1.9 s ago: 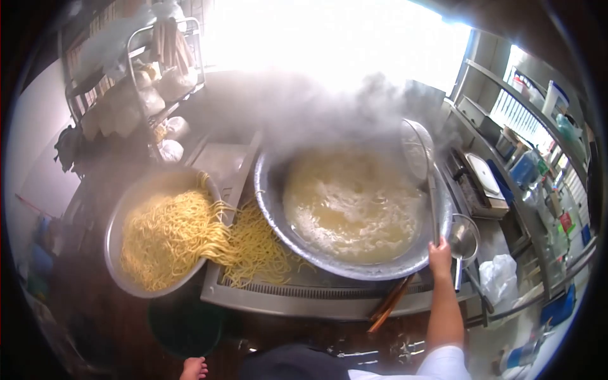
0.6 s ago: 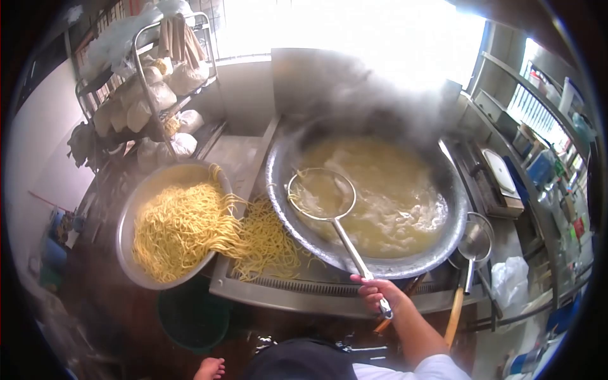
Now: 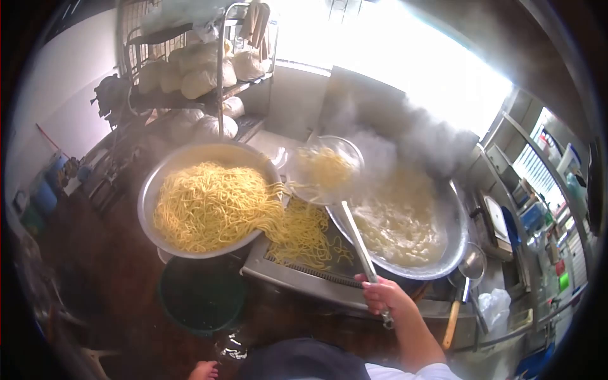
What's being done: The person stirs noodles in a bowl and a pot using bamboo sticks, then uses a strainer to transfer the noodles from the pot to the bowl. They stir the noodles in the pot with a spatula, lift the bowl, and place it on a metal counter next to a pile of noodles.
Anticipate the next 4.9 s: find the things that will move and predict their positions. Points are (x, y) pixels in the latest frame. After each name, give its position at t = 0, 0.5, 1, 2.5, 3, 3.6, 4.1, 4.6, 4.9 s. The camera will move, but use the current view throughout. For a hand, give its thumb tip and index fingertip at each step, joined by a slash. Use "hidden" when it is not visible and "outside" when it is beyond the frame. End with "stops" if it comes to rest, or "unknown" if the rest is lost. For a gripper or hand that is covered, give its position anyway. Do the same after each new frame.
long-handled wire skimmer: (340, 197) (319, 169) (462, 200) (452, 204) (411, 236) (373, 222) (287, 191) (272, 172) (380, 169)
left hand: (215, 360)/(215, 364) (220, 346)/(219, 347) (237, 331)/(235, 335) (232, 334)/(230, 338) (239, 328)/(238, 330) (219, 331)/(218, 333) (211, 358)/(210, 360) (222, 348)/(222, 351) (231, 333)/(229, 336)
right hand: (367, 282)/(358, 278) (367, 262)/(374, 256) (458, 252)/(463, 251) (450, 253)/(451, 253) (419, 281)/(420, 282) (388, 283)/(380, 281) (328, 294)/(327, 285) (333, 272)/(339, 258) (402, 269)/(407, 261)

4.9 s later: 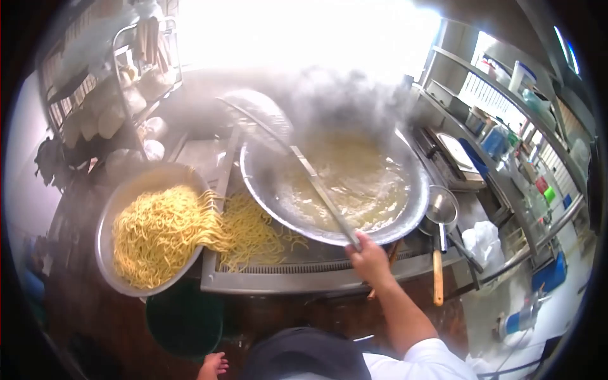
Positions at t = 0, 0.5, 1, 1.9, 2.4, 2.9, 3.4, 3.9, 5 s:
long-handled wire skimmer: (289, 145) (406, 150) (337, 186) (411, 154) (360, 207) (296, 213) (197, 205) (267, 152) (333, 213)
left hand: (223, 352)/(223, 354) (233, 340)/(233, 343) (242, 355)/(242, 358) (242, 328)/(241, 331) (244, 373)/(246, 377) (212, 348)/(214, 350) outside (220, 358)/(222, 360) (238, 352)/(239, 355)
right hand: (349, 245)/(354, 234) (417, 196)/(422, 192) (351, 218)/(355, 218) (426, 205)/(429, 202) (392, 251)/(395, 248) (345, 274)/(339, 272) (270, 302)/(270, 289) (332, 250)/(343, 242) (363, 257)/(367, 256)

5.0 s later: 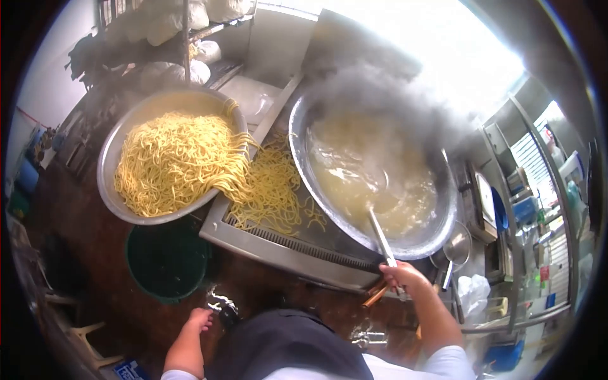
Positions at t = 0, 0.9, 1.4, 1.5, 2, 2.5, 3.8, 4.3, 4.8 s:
long-handled wire skimmer: (371, 211) (212, 138) (195, 174) (197, 203) (334, 127) (455, 174) (428, 173) (414, 185) (347, 179)
left hand: (211, 309)/(211, 311) (188, 330)/(190, 334) (186, 327)/(187, 330) (186, 325)/(187, 327) (197, 306)/(196, 309) (208, 285)/(206, 287) (226, 275)/(222, 278) (208, 308)/(206, 311) (201, 308)/(201, 313)
right hand: (382, 267)/(385, 267) (285, 283)/(291, 265) (263, 309)/(269, 291) (264, 315)/(269, 300) (361, 262)/(372, 252) (447, 227)/(454, 225) (431, 240)/(425, 236) (415, 235)/(416, 236) (370, 239)/(365, 237)

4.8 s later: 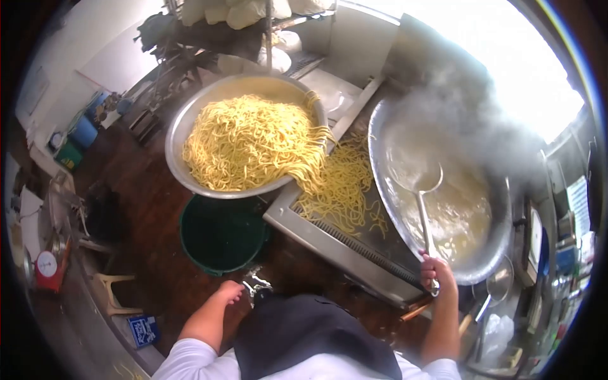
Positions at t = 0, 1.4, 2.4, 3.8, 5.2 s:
long-handled wire skimmer: (419, 191) (346, 143) (446, 233) (434, 223) (462, 191)
left hand: (244, 286)/(242, 291) (229, 285)/(227, 287) (247, 290)/(245, 292) (233, 292)/(232, 293) (255, 287)/(253, 289)
right hand: (427, 255)/(423, 251) (366, 286)/(378, 276) (437, 284)/(438, 285) (424, 278)/(425, 277) (455, 227)/(455, 228)

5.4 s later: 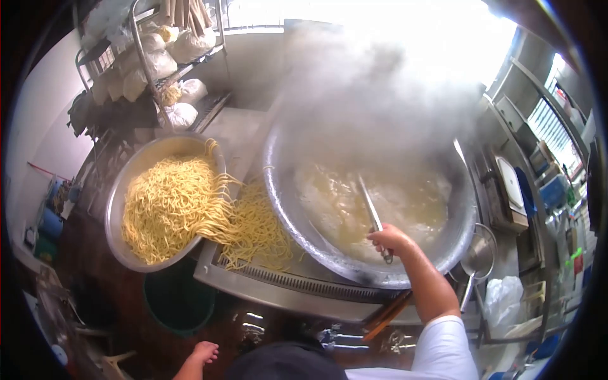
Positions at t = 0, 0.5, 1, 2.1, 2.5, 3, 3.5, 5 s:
long-handled wire skimmer: (363, 188) (286, 206) (183, 239) (388, 286) (504, 298) (505, 296) (489, 294) (461, 302)
small steel dipper pot: (478, 254) (478, 254) (478, 254) (478, 254) (478, 254) (478, 264) (476, 277) (470, 269)
wooden-handled strainer: (456, 303) (456, 303) (456, 303) (456, 303) (456, 303) (456, 303) (441, 310) (422, 288)
left hand: (216, 344)/(217, 346) (199, 333)/(200, 334) (182, 349)/(184, 352) (315, 374)/(315, 369) (465, 308)/(452, 301) (464, 311)/(463, 307) (456, 318)/(455, 315) (378, 307)/(371, 303)
right hand: (368, 237)/(370, 235) (286, 332)/(289, 320) (209, 360)/(215, 351) outside outside/(468, 379) (466, 370)/(470, 365) (446, 367)/(450, 362) (485, 335)/(492, 329)

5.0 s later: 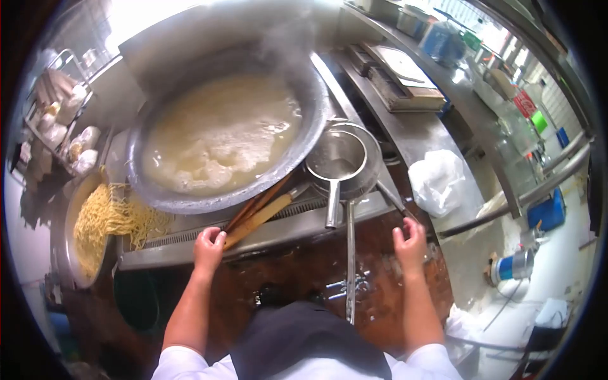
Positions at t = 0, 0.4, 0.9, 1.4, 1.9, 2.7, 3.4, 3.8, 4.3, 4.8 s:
wooden-handled strainer: (285, 199) (277, 217) stops
long metal spatula: (388, 195) (392, 185) (401, 151) (422, 140) (195, 253) (152, 224) (65, 193) (70, 187) (133, 207) (119, 197)
small heap of yellow noodles: (149, 221) (149, 221) (149, 221) (149, 221) (149, 221) (144, 210) (87, 194) (92, 208) stops
left hand: (222, 232)/(218, 230) (237, 294)/(233, 291) (232, 333)/(231, 339) (235, 322)/(234, 326) (203, 356)/(205, 359) (161, 336)/(164, 338) (137, 286)/(142, 282) (101, 250)/(99, 236) (119, 185)/(119, 174) (81, 233)/(78, 232)
right hand: (397, 228)/(407, 218) (404, 201)/(407, 195) (450, 164)/(450, 156) (499, 184)/(499, 168) (257, 278)/(275, 283) (170, 228)/(183, 227) (62, 179)/(68, 176) (65, 172)/(70, 164) (144, 248)/(150, 254) (135, 231)/(144, 235)

